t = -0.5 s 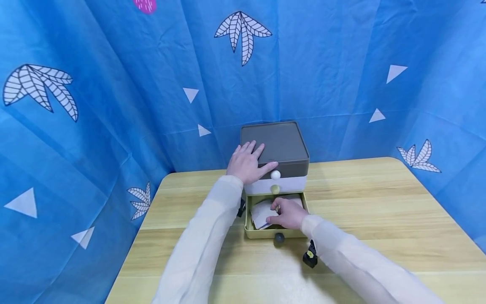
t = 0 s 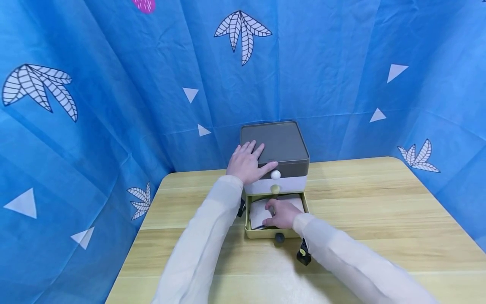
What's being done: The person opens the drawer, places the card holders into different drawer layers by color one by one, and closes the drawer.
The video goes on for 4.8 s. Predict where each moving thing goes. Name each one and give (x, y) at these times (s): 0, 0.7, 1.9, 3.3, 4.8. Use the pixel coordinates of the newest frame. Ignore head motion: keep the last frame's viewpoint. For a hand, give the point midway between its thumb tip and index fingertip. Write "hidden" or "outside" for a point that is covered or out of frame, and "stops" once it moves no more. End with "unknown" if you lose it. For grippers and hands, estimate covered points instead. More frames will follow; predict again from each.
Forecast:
right hand: (262, 217) (260, 218) (262, 216) (279, 240) (274, 243)

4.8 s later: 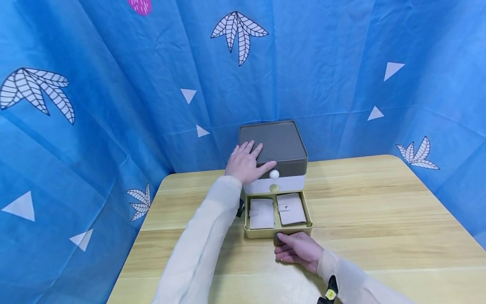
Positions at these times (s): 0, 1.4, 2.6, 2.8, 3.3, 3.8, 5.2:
olive green drawer with dark knob: (277, 220) (277, 219) (274, 211) (274, 210) (274, 205) (273, 202) (273, 197)
right hand: (273, 243) (272, 239) (268, 227) (268, 225) (267, 218) (267, 212) (266, 202)

